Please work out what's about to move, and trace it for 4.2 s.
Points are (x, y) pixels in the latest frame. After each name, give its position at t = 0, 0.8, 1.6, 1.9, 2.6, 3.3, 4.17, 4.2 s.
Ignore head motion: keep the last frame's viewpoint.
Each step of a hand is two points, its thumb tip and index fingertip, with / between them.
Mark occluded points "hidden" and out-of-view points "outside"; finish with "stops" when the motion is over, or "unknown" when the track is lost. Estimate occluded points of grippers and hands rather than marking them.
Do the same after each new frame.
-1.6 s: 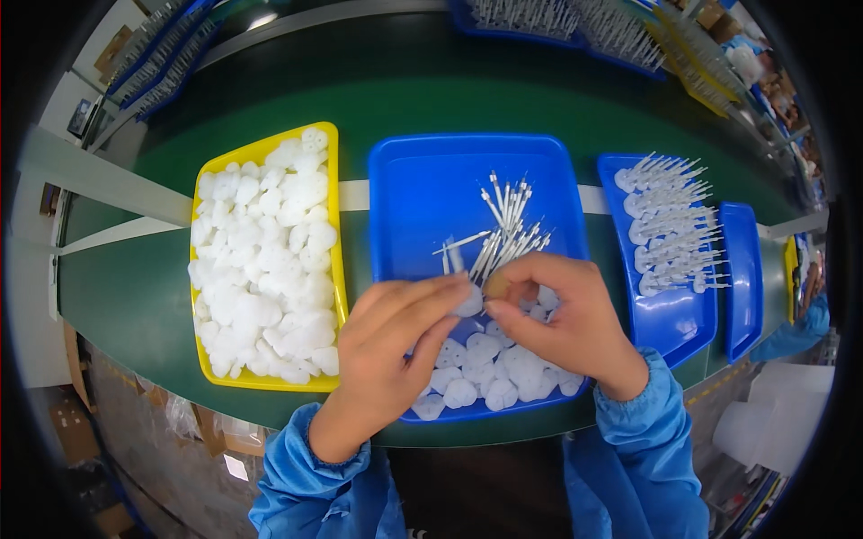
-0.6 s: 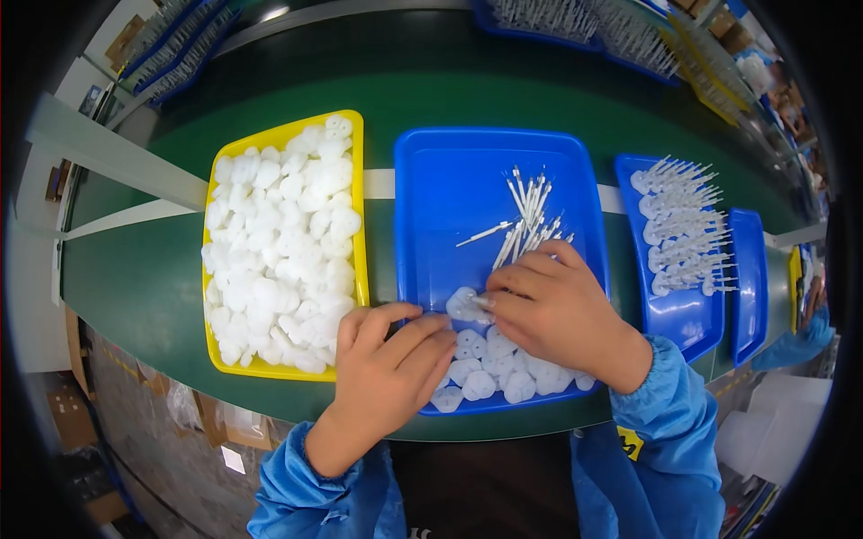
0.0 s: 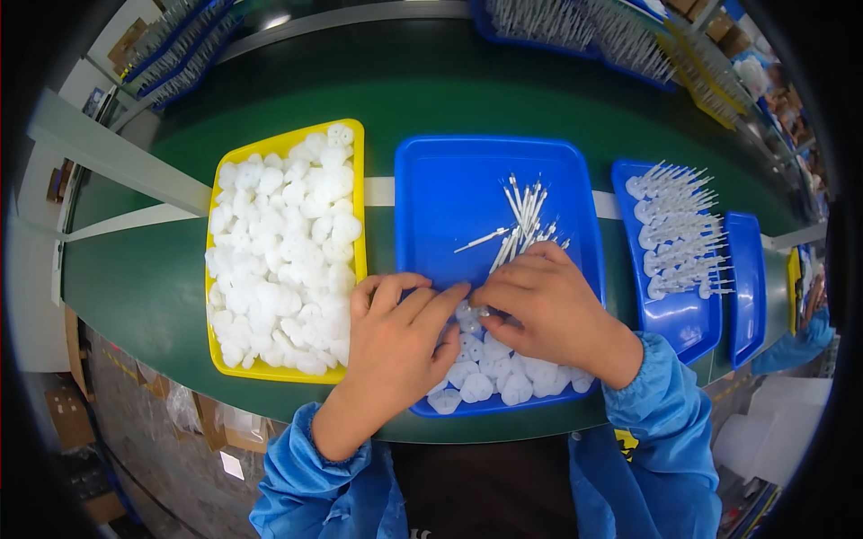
white plastic disc with pins: (471, 313) (700, 315) (712, 300) stops
thin white pin: hidden hidden hidden hidden hidden (563, 265) (538, 273) (538, 273)
left hand: (453, 327)/(460, 297) (431, 324)/(440, 295) (429, 319)/(439, 290) (464, 291)/(468, 267) (474, 326)/(478, 297) (505, 272)/(507, 242) (495, 279)/(504, 236) (495, 280)/(505, 237)
right hand: (487, 318)/(485, 306) (695, 330)/(699, 329) (691, 339)/(697, 339) (534, 294)/(534, 288) (511, 237)/(508, 231) (548, 280)/(545, 255) (536, 289)/(539, 268) (536, 289)/(540, 268)

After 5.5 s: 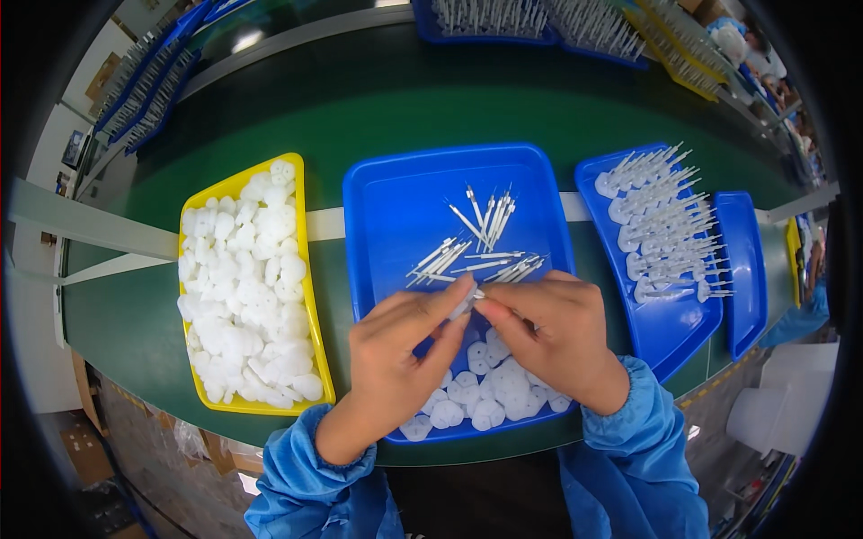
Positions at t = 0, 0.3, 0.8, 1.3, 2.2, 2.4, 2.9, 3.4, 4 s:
white plastic disc: (465, 302) (460, 301) (470, 307) (474, 310) (464, 311) (462, 318) (445, 293) stops
thin white pin: (484, 298) hidden hidden hidden hidden (465, 362) (460, 341) (461, 336) (463, 328)
left hand: (460, 321)/(464, 276) (471, 329)/(458, 274) (476, 336)/(470, 278) (472, 336)/(473, 278) (474, 335)/(481, 297) (459, 330)/(472, 301) (443, 310)/(444, 274) (432, 308)/(432, 266) (439, 307)/(440, 271)
right hand: (480, 308)/(487, 295) (498, 313)/(491, 284) (504, 325)/(486, 295) (508, 338)/(494, 297) (526, 307)/(515, 279) (498, 221)/(504, 213) (489, 315)/(489, 301) (485, 318)/(481, 298) (473, 317)/(486, 309)

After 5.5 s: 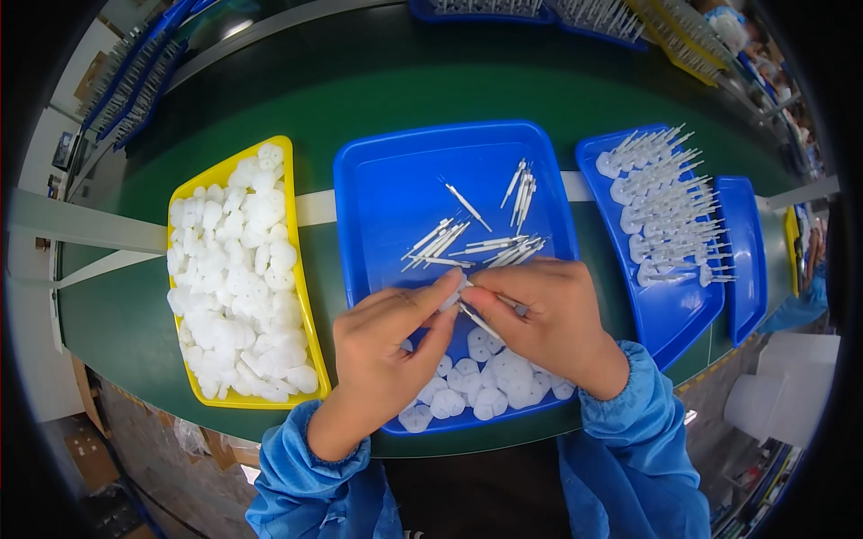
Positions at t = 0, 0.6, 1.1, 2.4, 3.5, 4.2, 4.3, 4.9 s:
white plastic disc: (454, 291) (443, 295) (446, 297) (433, 283) (440, 272) (455, 279) (456, 279) (455, 290)
thin white pin: (480, 323) hidden hidden (448, 329) (452, 318) (474, 323) (473, 322) (485, 329)
thin white pin: (502, 298) hidden hidden (482, 324) (466, 317) (483, 321) (483, 320) hidden
left hand: (446, 314)/(454, 272) (464, 321)/(458, 264) (461, 322)/(459, 265) (445, 303)/(448, 239) (432, 297)/(440, 252) (439, 309)/(457, 266) (438, 309)/(455, 267) (465, 320)/(455, 263)
right hand: (466, 296)/(476, 289) (492, 319)/(465, 301) (504, 329)/(476, 307) (495, 297)/(476, 268) (486, 306)/(480, 281) (478, 296)/(489, 286) (476, 294)/(485, 287) (483, 304)/(482, 286)

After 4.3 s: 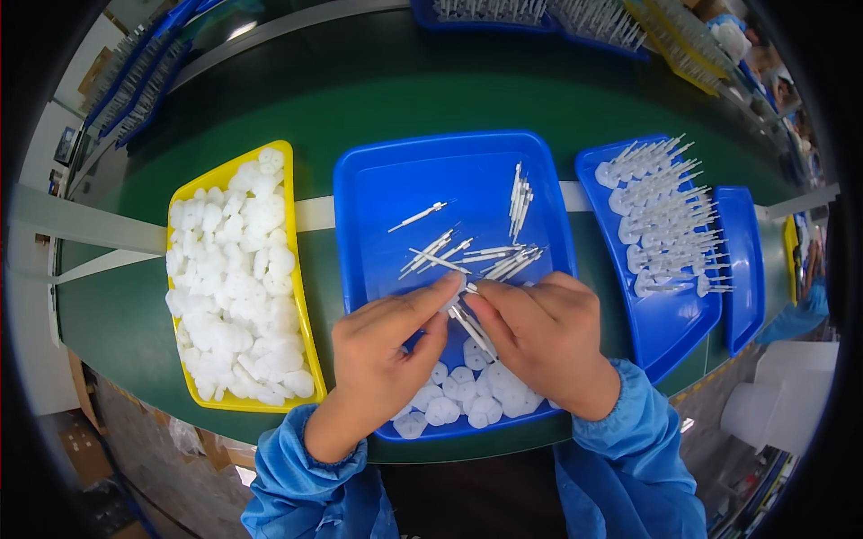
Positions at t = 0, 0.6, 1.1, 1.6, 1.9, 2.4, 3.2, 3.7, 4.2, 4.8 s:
white plastic disc: (454, 288) (455, 299) (458, 305) (449, 288) (428, 304) (450, 331) (705, 306) stops
white plastic disc: hidden hidden hidden hidden hidden hidden hidden hidden (399, 340) (434, 278)
thin white pin: (471, 330) (482, 338) (465, 336) (447, 334) (417, 337) hidden hidden hidden hidden hidden
thin white pin: (480, 329) hidden hidden (467, 322) (445, 337) hidden hidden hidden hidden hidden
thin white pin: (477, 290) (493, 310) hidden hidden hidden hidden hidden hidden hidden hidden
thin white pin: hidden hidden hidden hidden hidden hidden hidden hidden (459, 227) (495, 300)
left hand: (436, 317)/(454, 275) (463, 328)/(454, 271) (463, 335)/(461, 271) (447, 315)/(453, 272) (415, 283)/(432, 260) (432, 333)/(436, 318) (400, 340)/(408, 320) (403, 373)/(421, 343) (391, 357)/(396, 321) (441, 291)/(443, 244)
right hand: (474, 302)/(484, 296) (481, 312)/(480, 295) (506, 315)/(476, 290) (513, 289)/(498, 273) (471, 325)/(453, 306) (469, 328)/(465, 317) (707, 316)/(714, 318) (595, 342)/(608, 339) (470, 234)/(463, 224) (477, 299)/(475, 280)

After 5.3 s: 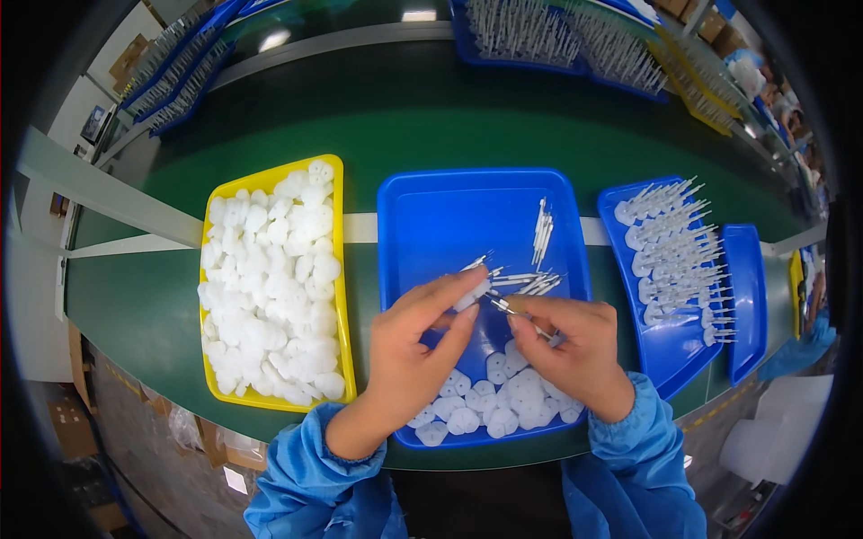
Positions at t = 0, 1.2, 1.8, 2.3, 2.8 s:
white plastic disc: (471, 294) (490, 308) (495, 315) (457, 295) (459, 291)
thin white pin: (525, 321) (523, 324) (499, 332) (477, 340) (481, 336)
left hand: (471, 315)/(480, 267) (487, 338)/(483, 286) (489, 338)/(501, 285) (456, 305)/(460, 274) (460, 306)/(468, 264)
right hand: (506, 323)/(507, 301) (511, 325)/(514, 301) (522, 335)/(506, 305) (515, 303)/(509, 287) (530, 292)/(533, 277)

